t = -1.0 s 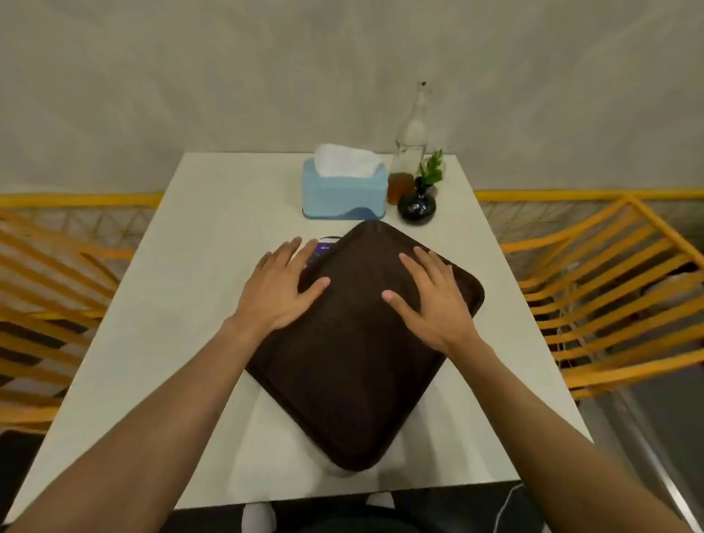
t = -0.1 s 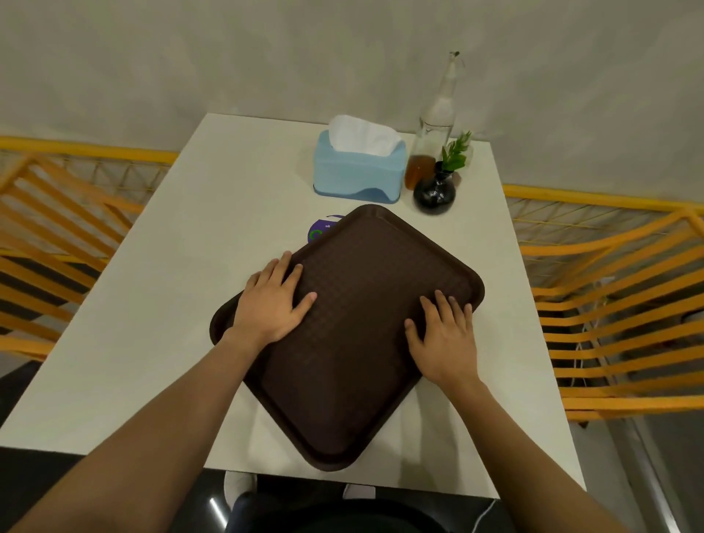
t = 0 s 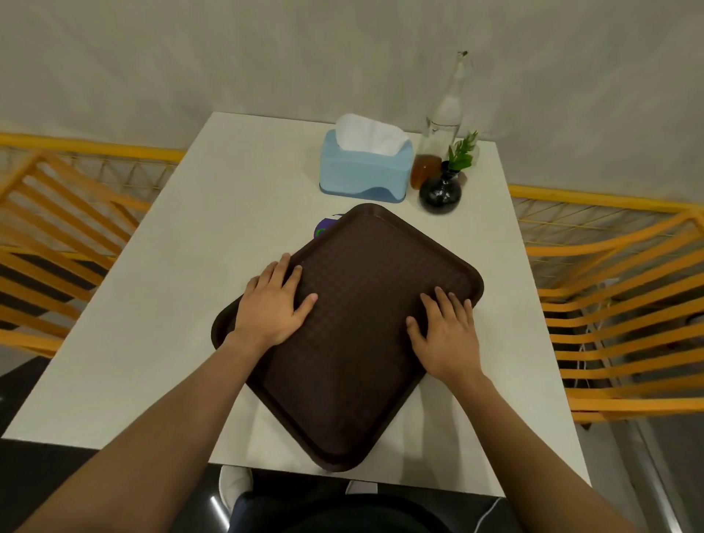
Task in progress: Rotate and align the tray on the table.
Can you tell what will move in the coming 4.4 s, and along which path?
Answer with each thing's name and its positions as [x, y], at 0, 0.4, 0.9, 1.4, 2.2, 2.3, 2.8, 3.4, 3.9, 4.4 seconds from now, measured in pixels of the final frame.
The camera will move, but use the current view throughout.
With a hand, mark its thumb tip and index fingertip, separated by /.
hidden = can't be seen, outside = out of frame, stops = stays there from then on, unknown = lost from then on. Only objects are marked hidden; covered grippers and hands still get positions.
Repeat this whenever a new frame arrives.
dark brown tray: [350, 324] [305, 330] [235, 322] [226, 326] [219, 260] [217, 257] [209, 275] [217, 273] [207, 273] [210, 255]
left hand: [313, 292]/[297, 267] [263, 305]/[245, 281] [175, 316]/[147, 285] [139, 308]/[136, 279] [142, 246]/[131, 224] [145, 254]/[130, 225] [135, 278]/[116, 243] [143, 277]/[126, 243] [120, 255]/[120, 231] [258, 189]/[257, 169]
right hand: [411, 316]/[425, 295] [368, 307]/[379, 288] [312, 293]/[341, 276] [308, 325]/[320, 303] [278, 254]/[306, 241] [266, 268]/[299, 247] [252, 290]/[293, 265] [257, 288]/[295, 264] [267, 275]/[300, 259] [345, 225]/[357, 208]

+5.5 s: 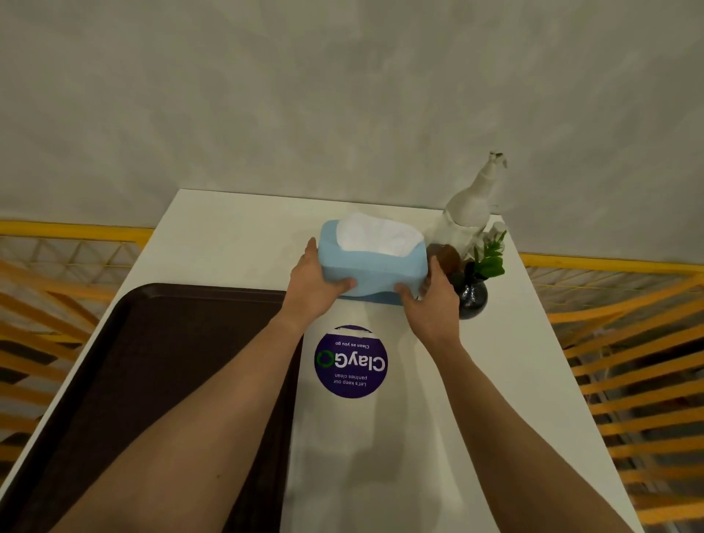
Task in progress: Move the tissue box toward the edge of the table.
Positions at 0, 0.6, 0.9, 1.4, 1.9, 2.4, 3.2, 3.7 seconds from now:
light blue tissue box: [373, 262] [345, 235] [279, 217] [184, 209] [198, 191] [206, 191] stops
left hand: [356, 281]/[330, 247] [324, 254]/[302, 217] [254, 237]/[229, 197] [150, 226]/[129, 189] [173, 206]/[159, 179] [181, 202]/[168, 176] [181, 218]/[159, 172] [181, 216]/[151, 174]
right hand: [399, 282]/[427, 257] [376, 256]/[403, 229] [312, 237]/[346, 211] [212, 230]/[251, 203] [220, 205]/[247, 184] [227, 205]/[255, 186] [227, 207]/[257, 188] [230, 209]/[257, 194]

